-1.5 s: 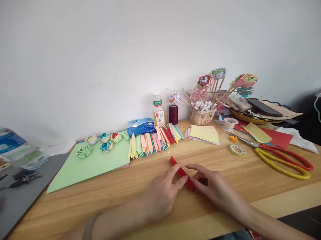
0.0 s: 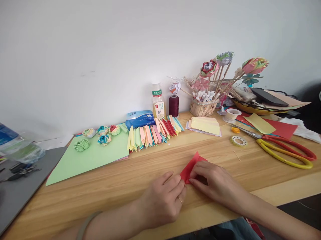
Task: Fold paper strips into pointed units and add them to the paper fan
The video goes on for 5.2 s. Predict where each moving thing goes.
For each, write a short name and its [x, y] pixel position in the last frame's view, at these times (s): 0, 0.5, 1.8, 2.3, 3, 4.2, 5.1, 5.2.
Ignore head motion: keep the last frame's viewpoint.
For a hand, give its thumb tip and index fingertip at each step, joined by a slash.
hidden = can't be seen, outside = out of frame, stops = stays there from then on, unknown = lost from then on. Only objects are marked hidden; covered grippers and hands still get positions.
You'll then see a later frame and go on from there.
red paper strip: [190, 169] [190, 170] [203, 189] [202, 191] [200, 193] [199, 197] [193, 187] [190, 177]
left hand: [185, 192]/[186, 189] [185, 190]/[186, 185] [180, 182]/[185, 176] [181, 179]/[188, 176] [184, 180]/[187, 177] [182, 181]/[188, 176] [166, 175]/[190, 183] [169, 176]/[188, 180]
right hand: [193, 177]/[194, 183] [194, 178]/[193, 180] [194, 170]/[189, 170] [197, 171]/[194, 170] [197, 174]/[191, 173] [198, 181]/[190, 179] [208, 199]/[204, 206] [201, 191]/[196, 196]

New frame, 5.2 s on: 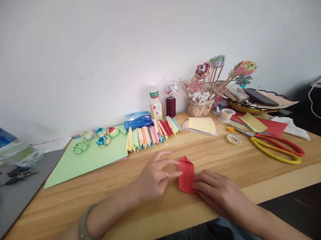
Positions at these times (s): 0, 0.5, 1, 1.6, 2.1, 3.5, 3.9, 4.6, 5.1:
red paper strip: [187, 175] [181, 169] [180, 168] [180, 167] [183, 167] [188, 189] [187, 187] [185, 189] [185, 190]
left hand: [167, 174]/[185, 178] [175, 187]/[178, 187] [174, 187]/[173, 195] [179, 186]/[179, 185] [175, 183]/[176, 181] [176, 177]/[177, 176] [175, 177]/[177, 170] [173, 172]/[173, 177] [175, 172]/[173, 180]
right hand: [197, 188]/[193, 193] [187, 178]/[187, 183] [187, 176]/[189, 181] [187, 176]/[190, 178] [193, 182]/[184, 180] [188, 177]/[181, 177] [186, 171]/[183, 170] [186, 170]/[184, 173] [184, 178]/[181, 178]

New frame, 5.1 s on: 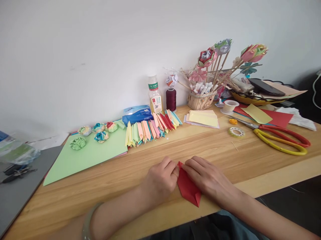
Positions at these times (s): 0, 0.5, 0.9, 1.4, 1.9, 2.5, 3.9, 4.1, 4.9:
red paper strip: [188, 184] [188, 184] [189, 184] [189, 184] [189, 180] [174, 155] stops
left hand: [177, 167]/[175, 174] [178, 178]/[180, 169] [178, 178]/[182, 168] [178, 178]/[182, 170] [177, 178]/[180, 167] [168, 167]/[175, 166] [167, 171]/[174, 169] [168, 171]/[174, 169] [172, 176]/[175, 172]
right hand: [186, 172]/[183, 172] [186, 172]/[184, 174] [188, 171]/[182, 170] [189, 170]/[183, 169] [203, 173]/[196, 175] [195, 168]/[192, 171] [180, 164]/[184, 168] stops

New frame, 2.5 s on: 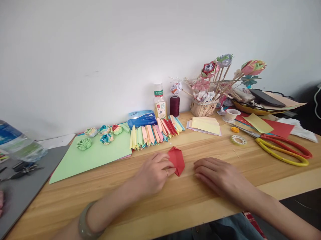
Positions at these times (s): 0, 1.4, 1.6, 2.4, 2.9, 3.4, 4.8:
left hand: [171, 171]/[178, 171] [170, 175]/[177, 174] [170, 175]/[177, 173] [175, 180]/[178, 176] [175, 180]/[175, 179] [176, 179]/[176, 178] [171, 175]/[172, 175]
right hand: [197, 174]/[194, 176] [183, 169]/[187, 173] [183, 170]/[187, 173] [182, 169]/[185, 172] [182, 169]/[183, 170] [182, 170]/[185, 170] [193, 163]/[187, 160]

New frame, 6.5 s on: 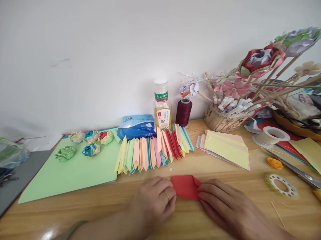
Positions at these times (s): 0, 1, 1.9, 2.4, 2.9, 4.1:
red paper strip: [183, 187] [182, 183] [183, 183] [185, 183] [184, 184] [200, 204]
left hand: [172, 190]/[176, 198] [171, 185]/[173, 193] [171, 187]/[174, 191] [187, 188]/[176, 196] [171, 200]/[182, 190] [193, 206]/[198, 188]
right hand: [205, 197]/[197, 199] [199, 185]/[199, 195] [202, 187]/[198, 196] [216, 211]/[192, 195] [220, 217]/[193, 196] [227, 219]/[200, 205]

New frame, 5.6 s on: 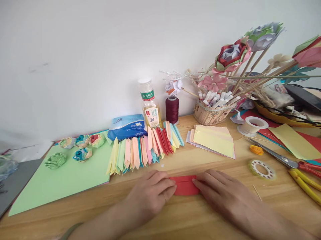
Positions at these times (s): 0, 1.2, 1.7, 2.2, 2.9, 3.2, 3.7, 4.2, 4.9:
left hand: [173, 189]/[177, 187] [169, 183]/[172, 190] [178, 189]/[175, 188] [172, 181]/[173, 188] [179, 191]/[188, 185] [178, 199]/[187, 187] stops
right hand: [207, 190]/[196, 188] [199, 182]/[197, 190] [201, 181]/[200, 190] [200, 178]/[201, 188] [200, 185]/[189, 181] [197, 186]/[192, 190] [196, 179]/[195, 189] [197, 179]/[195, 187] [211, 178]/[205, 180]

